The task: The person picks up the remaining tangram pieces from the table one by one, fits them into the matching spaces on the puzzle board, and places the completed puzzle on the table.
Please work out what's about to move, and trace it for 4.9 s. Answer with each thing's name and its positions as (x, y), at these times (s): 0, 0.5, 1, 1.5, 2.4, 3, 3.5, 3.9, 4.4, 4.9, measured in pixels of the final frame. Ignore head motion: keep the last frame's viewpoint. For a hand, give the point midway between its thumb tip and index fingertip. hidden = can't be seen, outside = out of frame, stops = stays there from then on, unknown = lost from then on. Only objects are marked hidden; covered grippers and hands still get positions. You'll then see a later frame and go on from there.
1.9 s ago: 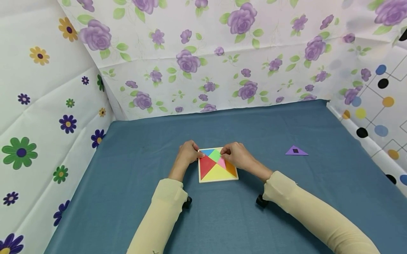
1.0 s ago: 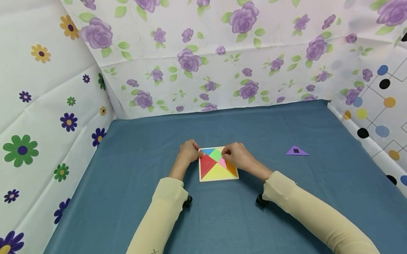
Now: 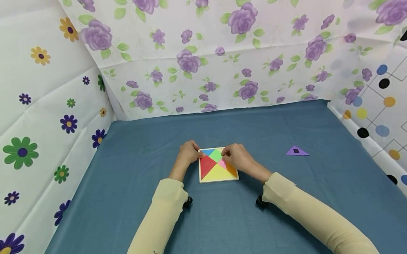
right hand: (219, 156) (219, 157) (220, 156) (224, 156) (244, 155) (264, 152) (279, 151) (291, 149) (298, 150) (295, 155)

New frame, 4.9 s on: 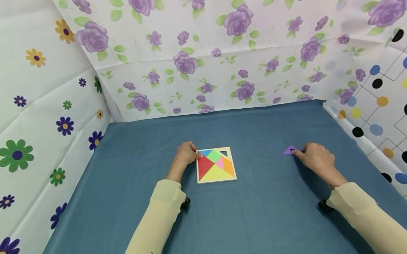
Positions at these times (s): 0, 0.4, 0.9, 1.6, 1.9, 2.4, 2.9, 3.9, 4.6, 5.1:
right hand: (291, 155) (290, 155) (292, 153) (289, 149) (287, 148) (286, 149) (287, 148) (289, 149) (292, 149) (293, 152)

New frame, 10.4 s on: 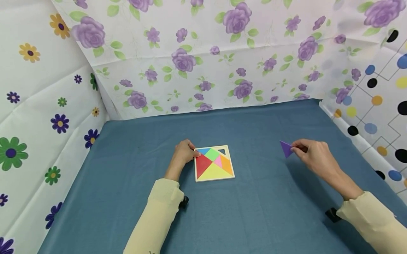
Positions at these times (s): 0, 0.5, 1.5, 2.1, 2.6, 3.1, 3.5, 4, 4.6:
purple triangular tangram piece: (287, 148) (282, 145) (266, 141) (257, 138) (249, 137) (240, 139) (234, 141) (229, 145) (225, 146)
right hand: (285, 148) (280, 144) (265, 139) (255, 135) (247, 133) (238, 134) (232, 137) (226, 140) (222, 141)

